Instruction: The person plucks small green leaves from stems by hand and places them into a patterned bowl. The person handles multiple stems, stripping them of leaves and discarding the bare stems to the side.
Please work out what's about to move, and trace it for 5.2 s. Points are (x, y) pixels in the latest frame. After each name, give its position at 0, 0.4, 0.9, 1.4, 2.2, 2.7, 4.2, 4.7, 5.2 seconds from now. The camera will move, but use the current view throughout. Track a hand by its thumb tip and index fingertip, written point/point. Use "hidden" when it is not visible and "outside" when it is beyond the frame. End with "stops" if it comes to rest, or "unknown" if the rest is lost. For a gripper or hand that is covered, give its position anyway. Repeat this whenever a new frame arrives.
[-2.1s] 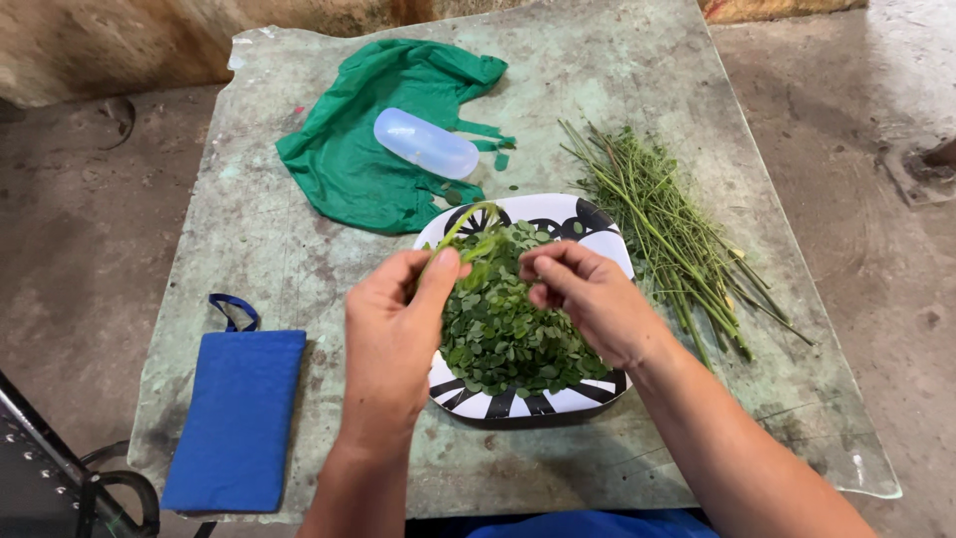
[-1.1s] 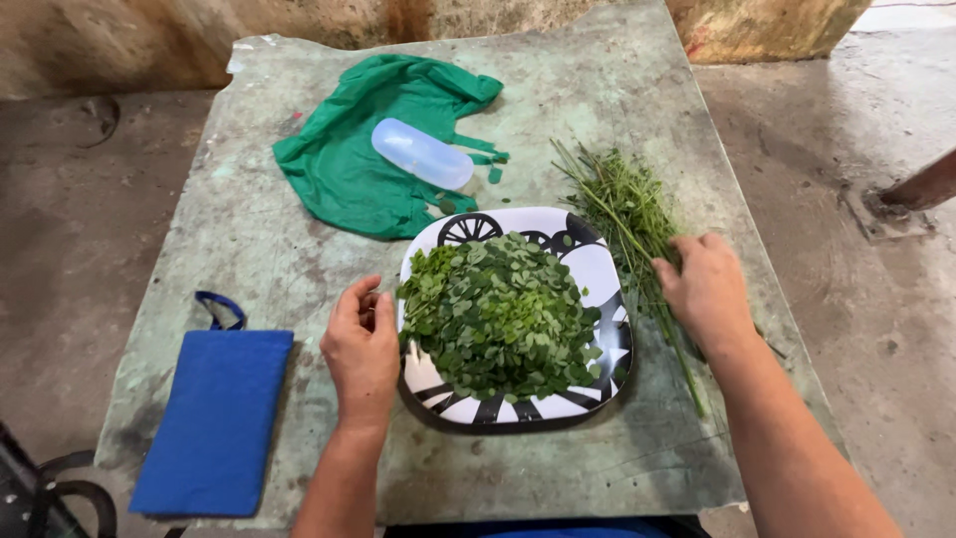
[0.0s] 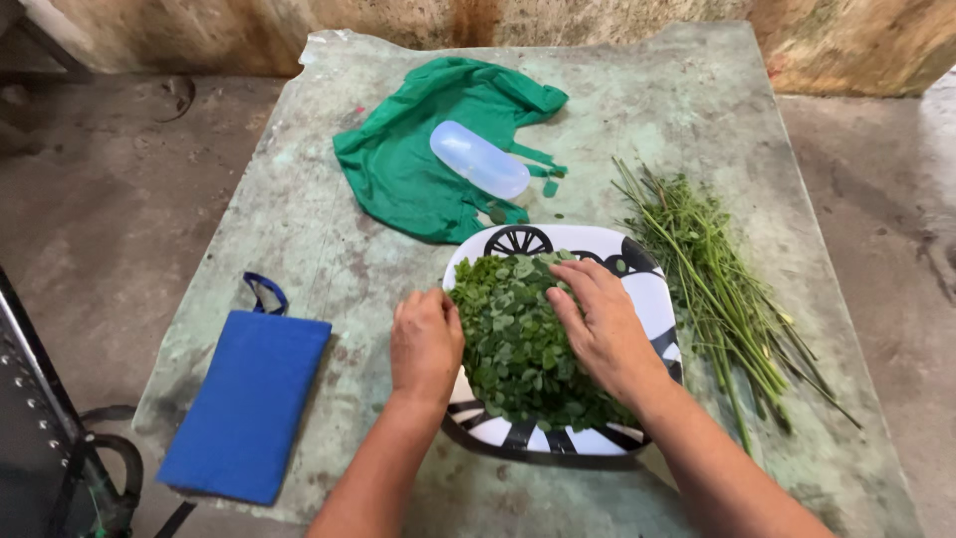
small leafy green sprig: (475, 282) (493, 287) (486, 278) (513, 284) (557, 247) (560, 267) (569, 277) (583, 267) (574, 264)
left hand: (451, 307)/(446, 307) (475, 286)/(468, 286) (456, 288)/(448, 278) (502, 307)/(496, 284) (547, 259)/(541, 230) (523, 297)/(516, 278) (411, 329)/(405, 326) (553, 294)/(544, 289) (563, 290)/(565, 281)
right hand: (553, 296)/(554, 270) (546, 291)/(537, 278) (531, 337)/(509, 311) (507, 365)/(505, 335) (598, 270)/(576, 277) (581, 293)/(585, 275) (599, 284)/(604, 266) (608, 283)/(617, 266) (578, 300)/(584, 284)

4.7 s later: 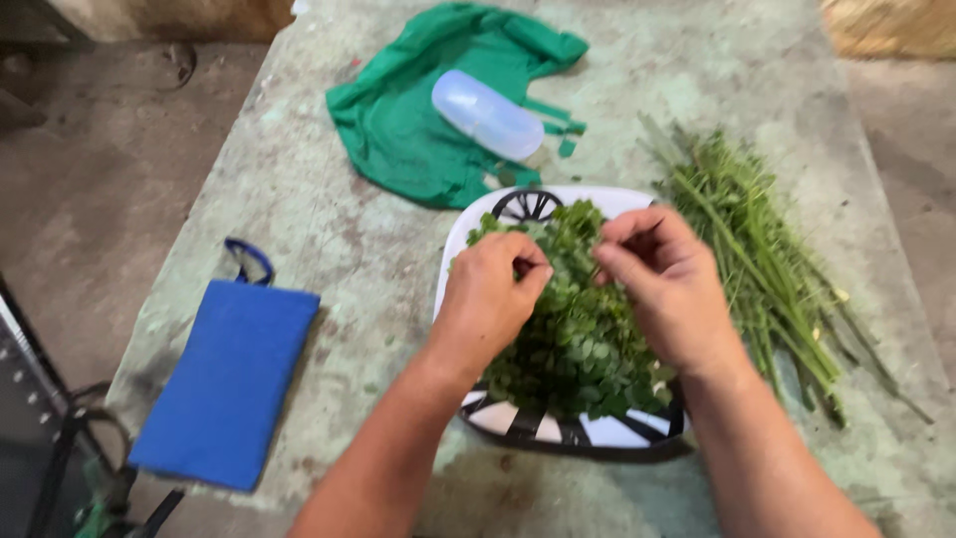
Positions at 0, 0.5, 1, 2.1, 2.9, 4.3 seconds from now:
small leafy green sprig: (580, 239) (569, 234) (559, 237) (558, 247) (554, 252) (541, 241)
left hand: (547, 265)/(538, 260) (557, 261)/(560, 252) (546, 257)/(548, 251) (530, 254)/(528, 248) (529, 251)/(525, 245) (527, 247)/(525, 242)
right hand: (604, 254)/(614, 236) (573, 273)/(579, 256) (578, 264)/(581, 239) (596, 238)/(600, 216) (586, 242)/(585, 241) (543, 276)/(557, 254)

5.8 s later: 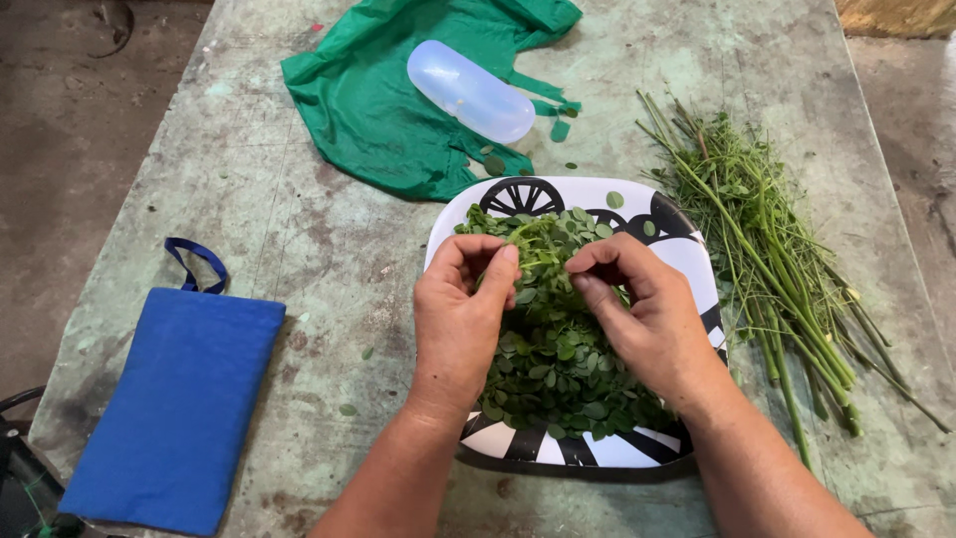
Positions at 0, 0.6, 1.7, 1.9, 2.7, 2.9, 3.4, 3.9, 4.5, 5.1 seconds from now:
small leafy green sprig: (542, 263) (560, 271) (556, 256) (554, 254) (553, 253) (546, 251) (552, 259) (543, 270) stops
left hand: (513, 251)/(507, 251) (545, 272)/(536, 268) (536, 259)/(530, 259) (530, 255)/(524, 251) (530, 256)/(524, 256) (519, 251)/(513, 249) (524, 251)/(520, 250) (514, 247)/(508, 246) (505, 247)/(500, 245) (505, 244)/(500, 244)
right hand: (580, 282)/(578, 270) (586, 278)/(585, 266) (581, 288)/(582, 275) (586, 282)/(589, 268) (572, 293)/(577, 278) (577, 288)/(581, 273) (571, 288)/(588, 252) (579, 289)/(586, 274) (590, 279)/(593, 270) (575, 288)/(576, 254)

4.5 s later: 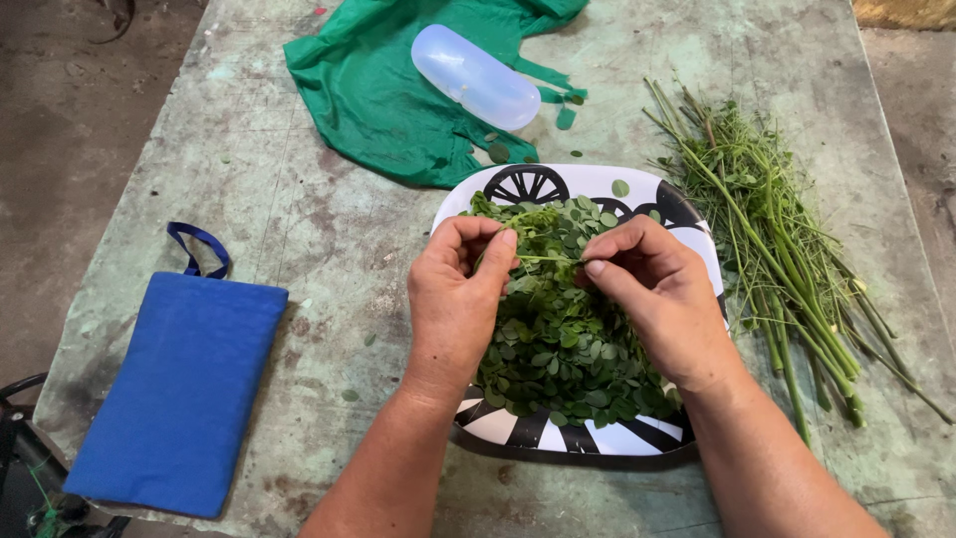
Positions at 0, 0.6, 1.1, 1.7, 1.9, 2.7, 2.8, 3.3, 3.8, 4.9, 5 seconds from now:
small leafy green sprig: (547, 260) (542, 259) (541, 258) (539, 256) (541, 258) (538, 259) (539, 260) (566, 262) (570, 266) (554, 282) (552, 283)
left hand: (509, 236)/(504, 234) (509, 233)/(504, 233) (506, 231)/(501, 230) (508, 233)/(503, 233) (515, 237)/(509, 234) (505, 234)/(495, 235) (506, 235)/(496, 236) (543, 258)/(539, 258) (544, 260)/(540, 262) (537, 266)/(531, 267) (535, 265)/(531, 266)
right hand: (594, 269)/(597, 260) (579, 278)/(580, 243) (579, 285)/(581, 260) (574, 286)/(572, 252) (570, 287)/(571, 265) (583, 282)/(582, 269) (584, 281)/(582, 267) (596, 255)/(589, 245) (617, 238)/(604, 238) (584, 280)/(577, 250) (576, 288)/(565, 251)

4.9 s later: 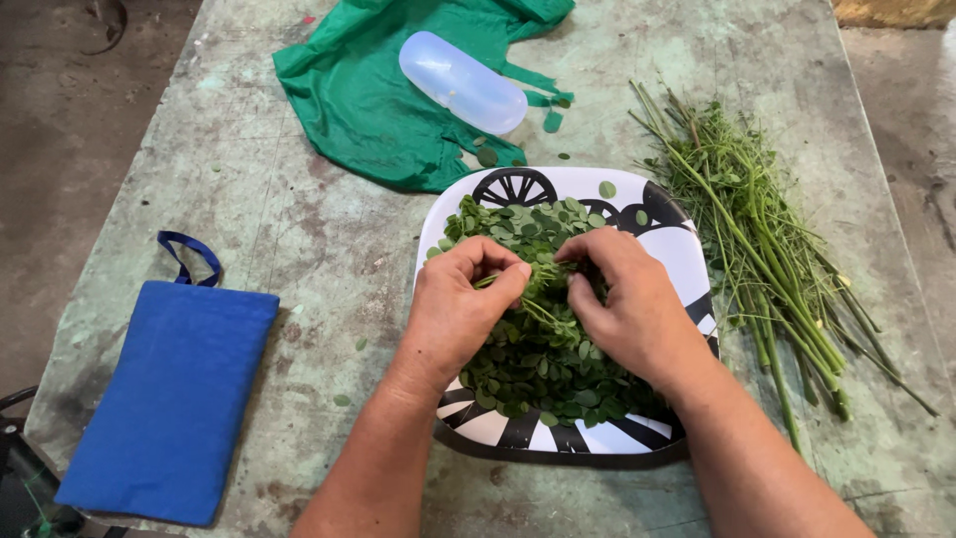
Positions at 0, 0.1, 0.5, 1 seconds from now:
left hand: (525, 269)/(520, 270) (523, 267)/(520, 269) (526, 267)/(521, 268) (555, 261)/(554, 266)
right hand: (571, 282)/(564, 252) (564, 289)/(553, 253) (568, 289)/(560, 254) (558, 302)/(545, 252)

